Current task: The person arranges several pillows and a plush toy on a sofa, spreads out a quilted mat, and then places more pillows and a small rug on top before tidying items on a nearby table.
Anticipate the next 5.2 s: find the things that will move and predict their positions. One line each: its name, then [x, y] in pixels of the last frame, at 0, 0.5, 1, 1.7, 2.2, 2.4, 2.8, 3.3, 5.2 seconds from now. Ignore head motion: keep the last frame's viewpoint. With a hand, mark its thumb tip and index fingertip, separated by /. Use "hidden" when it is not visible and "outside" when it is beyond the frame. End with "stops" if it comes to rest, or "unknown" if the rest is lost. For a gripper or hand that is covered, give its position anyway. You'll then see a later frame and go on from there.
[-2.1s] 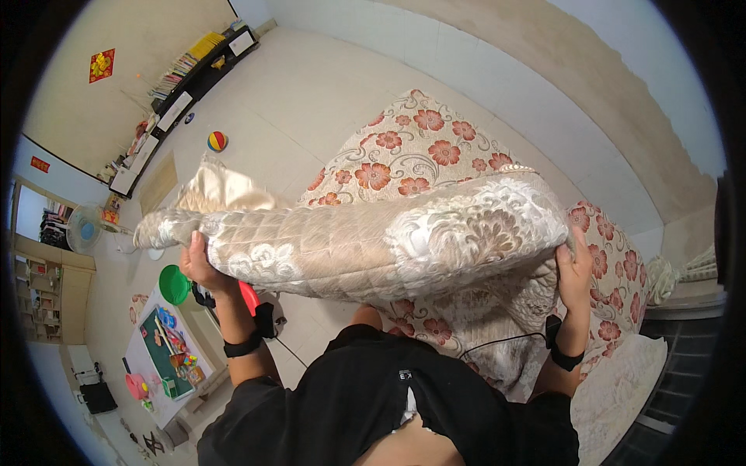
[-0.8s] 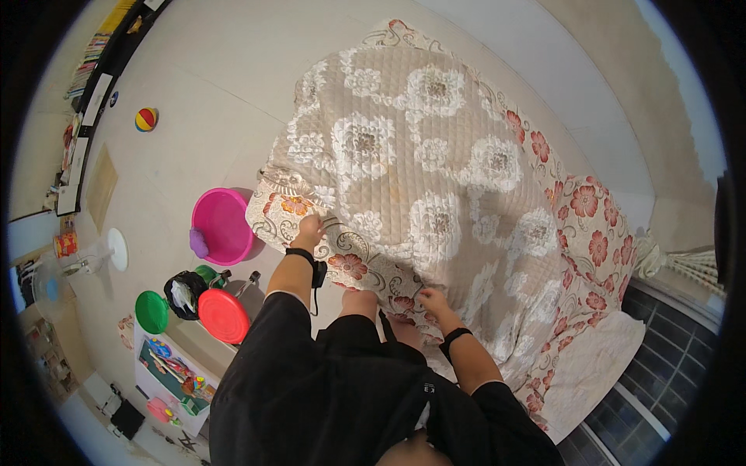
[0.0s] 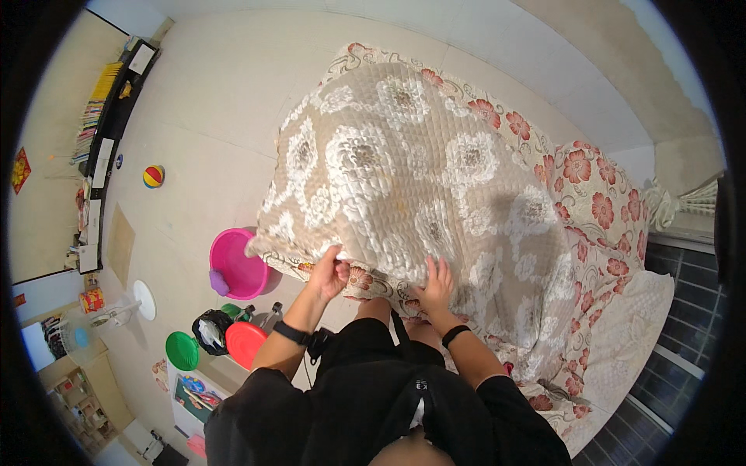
beige quilted mat with white flowers: [425, 204] [410, 239] [407, 228] [343, 217] [425, 229] [439, 234] [481, 242] [497, 259] [619, 378]
left hand: [339, 244]/[343, 255] [313, 266]/[332, 262] [248, 126]/[234, 108] [207, 259]/[196, 261] [316, 266]/[314, 262] [354, 265]/[347, 260] [408, 288]/[388, 270] [456, 327]/[453, 310] [582, 370]/[581, 372]
right hand: [420, 287]/[437, 260] [480, 326]/[473, 318] [501, 259]/[506, 244] [428, 269]/[429, 249] [455, 308]/[460, 302] [469, 328]/[471, 326] [491, 337]/[488, 339] [513, 342]/[511, 343] [640, 402]/[642, 396]

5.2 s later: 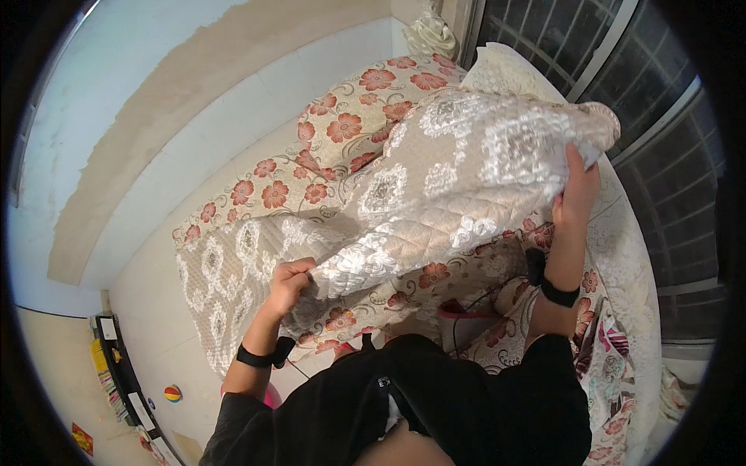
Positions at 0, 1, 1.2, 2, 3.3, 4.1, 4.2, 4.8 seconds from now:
beige quilted mat with white flowers: [379, 221] [375, 238] [366, 232] [348, 232] [376, 185] [370, 198] [372, 200] [391, 206]
left hand: [309, 279]/[319, 279] [354, 240]/[342, 224] [352, 233]/[338, 214] [353, 236]/[338, 217] [375, 191]/[365, 169] stops
right hand: [572, 149]/[576, 139] [429, 215]/[431, 201] [411, 207]/[412, 192] [374, 172]/[375, 166] [438, 113]/[447, 106] [426, 150]/[435, 140] [440, 166]/[451, 158] [507, 245]/[513, 247]

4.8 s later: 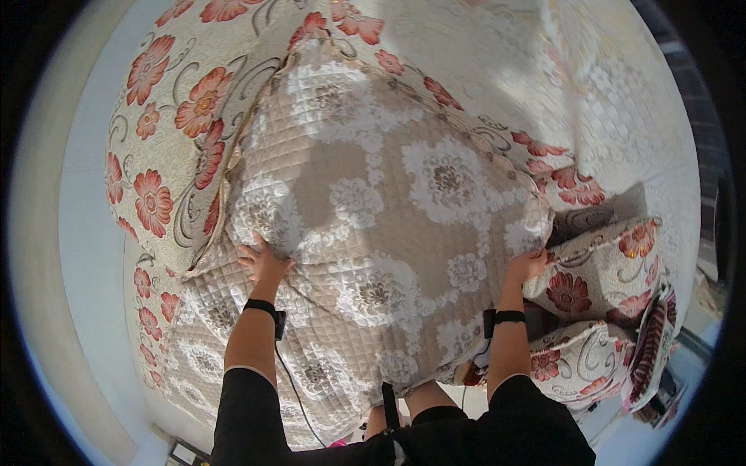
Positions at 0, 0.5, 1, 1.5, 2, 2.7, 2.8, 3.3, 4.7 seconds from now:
beige quilted mat with white flowers: [332, 285] [336, 295] [327, 293] [323, 293] [291, 323] [277, 370] [282, 362] [275, 387] [286, 417]
right hand: [533, 243]/[541, 240] [480, 250]/[494, 239] [474, 228]/[497, 206] [336, 267]/[323, 239] [332, 293]/[326, 242] [340, 310]/[327, 273] [314, 333]/[292, 319] [304, 386]/[281, 368] [312, 421]/[287, 410]

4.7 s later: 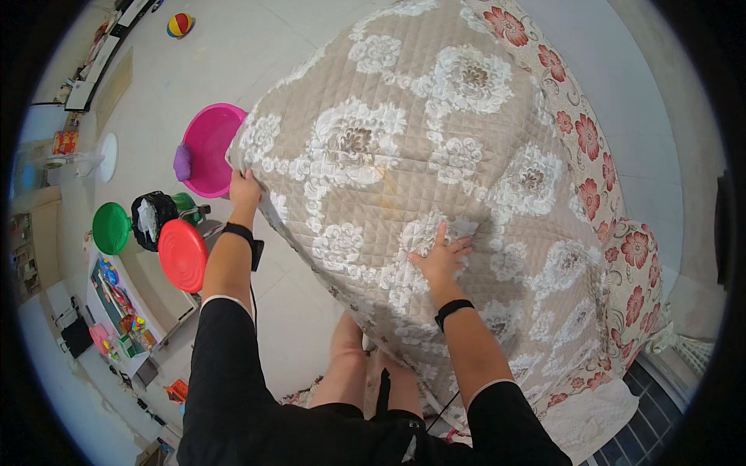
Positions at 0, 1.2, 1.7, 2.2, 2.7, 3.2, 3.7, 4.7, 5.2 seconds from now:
beige quilted mat with white flowers: [425, 210] [460, 254] [485, 279] [500, 282] [487, 251] [491, 245] [497, 244] [489, 247] [485, 259]
left hand: [249, 171]/[242, 175] [354, 268]/[343, 238] [460, 294]/[480, 274] [530, 248]/[549, 225] [533, 237]/[541, 212] [544, 126]/[544, 112] [544, 228]/[565, 193] [532, 225]/[554, 188] [418, 289]/[430, 258]
right hand: [412, 256]/[445, 225] [464, 387]/[471, 385] [486, 410]/[488, 415] [522, 362]/[538, 361] [559, 259]/[579, 245] [556, 253]/[575, 239] [559, 251]/[576, 238] [525, 291]/[544, 284] [468, 352]/[489, 334]

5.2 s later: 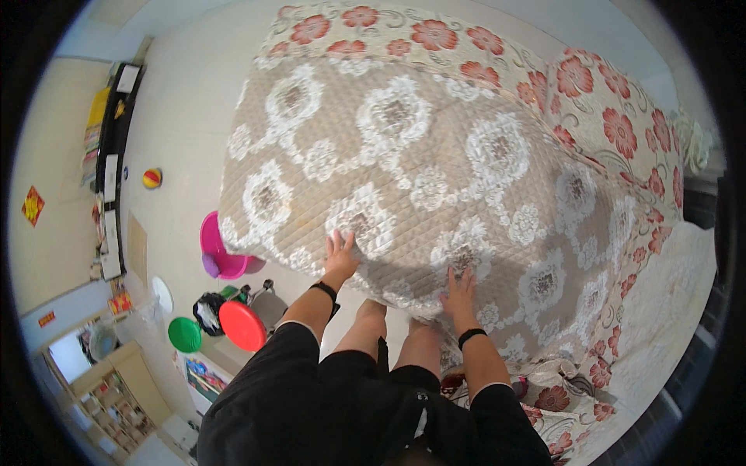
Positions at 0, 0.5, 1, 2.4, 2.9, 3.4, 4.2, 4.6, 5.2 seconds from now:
pink flower mat with striped back: outside outside outside [462, 411] [407, 398] [415, 346] [514, 341] [649, 294] [591, 261]
left hand: [364, 259]/[360, 233] [317, 297]/[309, 284] [337, 289]/[331, 271] [454, 459]/[461, 441] [376, 460]/[419, 458] [314, 296]/[325, 285] [546, 296]/[524, 283] unknown
right hand: [446, 294]/[457, 269] [445, 345]/[453, 333] [450, 395]/[457, 390] outside outside [472, 457]/[476, 458] [594, 422]/[596, 419] [666, 410]/[674, 403] [609, 371]/[615, 363]

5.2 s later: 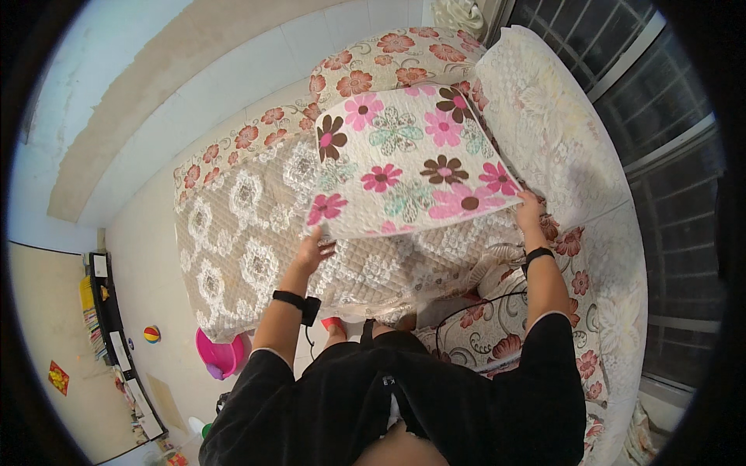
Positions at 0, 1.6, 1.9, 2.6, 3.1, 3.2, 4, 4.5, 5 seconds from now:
pink flower mat with striped back: [406, 161] [400, 195] stops
small red patterned rug with grey backing: [441, 312] [441, 312] [429, 371] [422, 387] [425, 407] [424, 395] [260, 273] [330, 293] [399, 175]
left hand: [318, 227]/[327, 230] [348, 325]/[354, 317] [392, 365]/[394, 355] [445, 385]/[446, 369] [415, 403]/[420, 387] [389, 409]/[405, 384] [211, 312]/[222, 298] [231, 266]/[235, 262] [299, 231]/[303, 222]
right hand: [519, 203]/[518, 192] [449, 413]/[456, 411] [429, 402]/[436, 396] [431, 406]/[427, 414] [411, 438]/[413, 433] [405, 431]/[409, 424] [276, 353]/[261, 337] [368, 308]/[358, 293] [485, 229]/[476, 208]

